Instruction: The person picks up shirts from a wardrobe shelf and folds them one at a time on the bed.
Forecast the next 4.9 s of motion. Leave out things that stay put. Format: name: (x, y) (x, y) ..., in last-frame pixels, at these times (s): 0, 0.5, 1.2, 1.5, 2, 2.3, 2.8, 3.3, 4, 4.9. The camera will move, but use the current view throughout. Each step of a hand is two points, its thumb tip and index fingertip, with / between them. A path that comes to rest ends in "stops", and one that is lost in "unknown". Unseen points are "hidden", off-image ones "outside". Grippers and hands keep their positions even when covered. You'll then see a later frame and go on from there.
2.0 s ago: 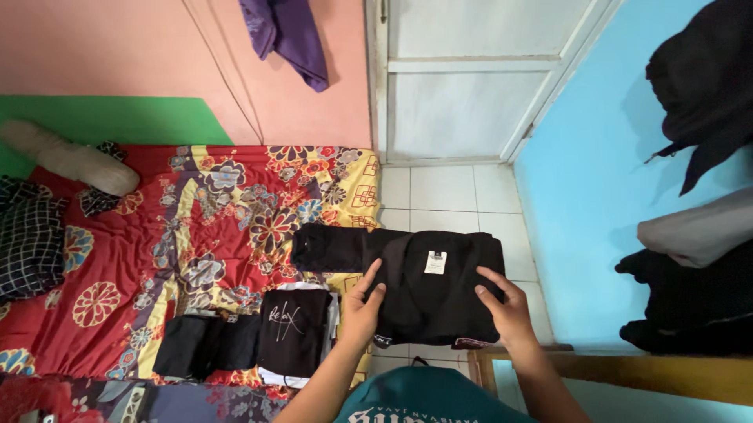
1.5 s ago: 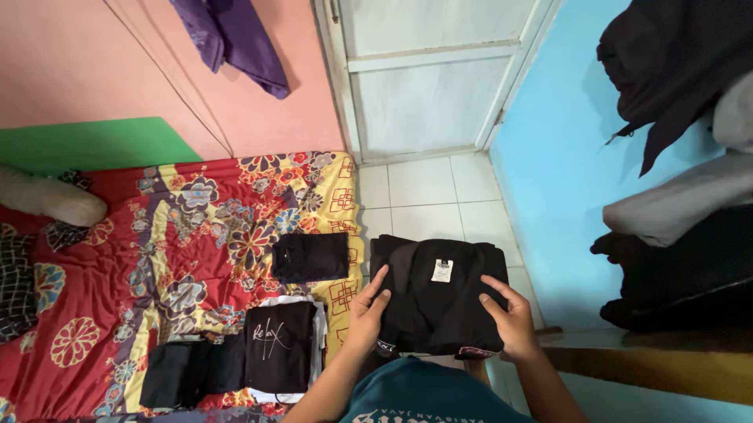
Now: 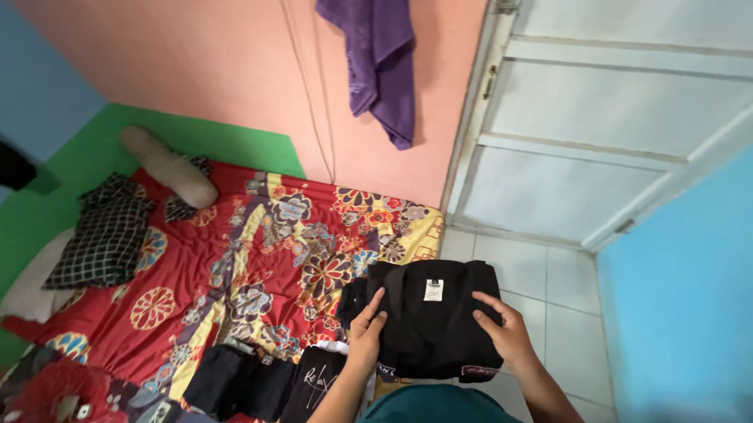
folded black collared shirt with patches: (433, 318) (415, 303) (444, 269) (462, 269) (475, 270) (469, 264) (428, 285) (417, 306) (435, 271) (460, 266)
left hand: (385, 316)/(385, 291) (370, 311)/(364, 287) (413, 284)/(399, 266) (438, 289)/(422, 274) (453, 288)/(436, 274) (446, 278)/(430, 263) (405, 305)/(388, 289) (394, 333)/(377, 319) (427, 295)/(406, 287) (456, 291)/(437, 287)
right hand: (475, 313)/(473, 294) (455, 286)/(449, 270) (476, 240)/(466, 229) (491, 240)/(478, 230) (501, 242)/(488, 232) (497, 236)/(484, 224) (455, 253)/(440, 242) (439, 271)/(422, 256) (456, 234)/(438, 224) (471, 231)/(457, 227)

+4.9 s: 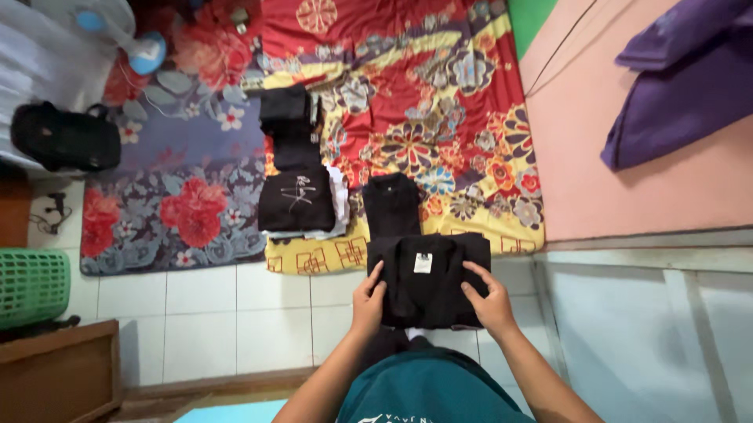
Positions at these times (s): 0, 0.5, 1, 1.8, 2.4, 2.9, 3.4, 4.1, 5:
folded black collared shirt with patches: (426, 282) (405, 259) (389, 231) (386, 200) (383, 192) (389, 205) stops
left hand: (383, 284)/(382, 263) (375, 280)/(374, 263) (371, 258)/(370, 242) (368, 220)/(368, 212) (367, 202)/(360, 189) (373, 244)/(370, 247) (371, 260)/(366, 257) (383, 250)/(382, 236) (425, 297)/(426, 281)
right hand: (462, 284)/(464, 265) (436, 274)/(438, 261) (420, 248)/(421, 239) (415, 213)/(416, 203) (414, 197)/(415, 185) (420, 258)/(428, 250) (426, 255)/(433, 250) (414, 270)/(412, 262) (464, 286)/(456, 276)

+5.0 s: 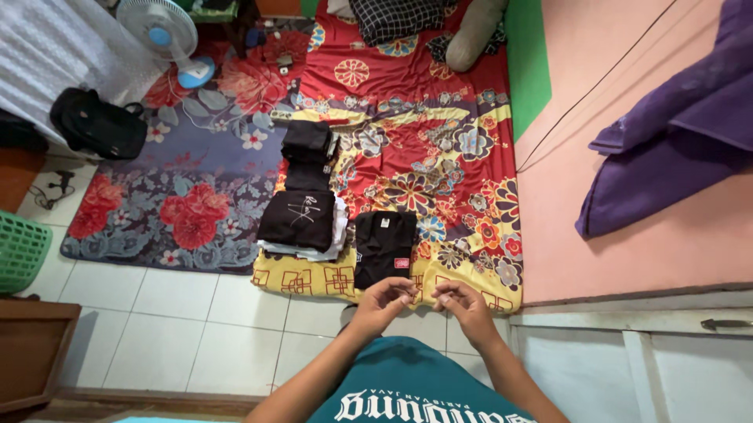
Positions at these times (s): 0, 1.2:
left hand: (408, 300)/(411, 286) (248, 289)/(253, 277)
right hand: (443, 298)/(438, 290) (296, 285)/(291, 282)

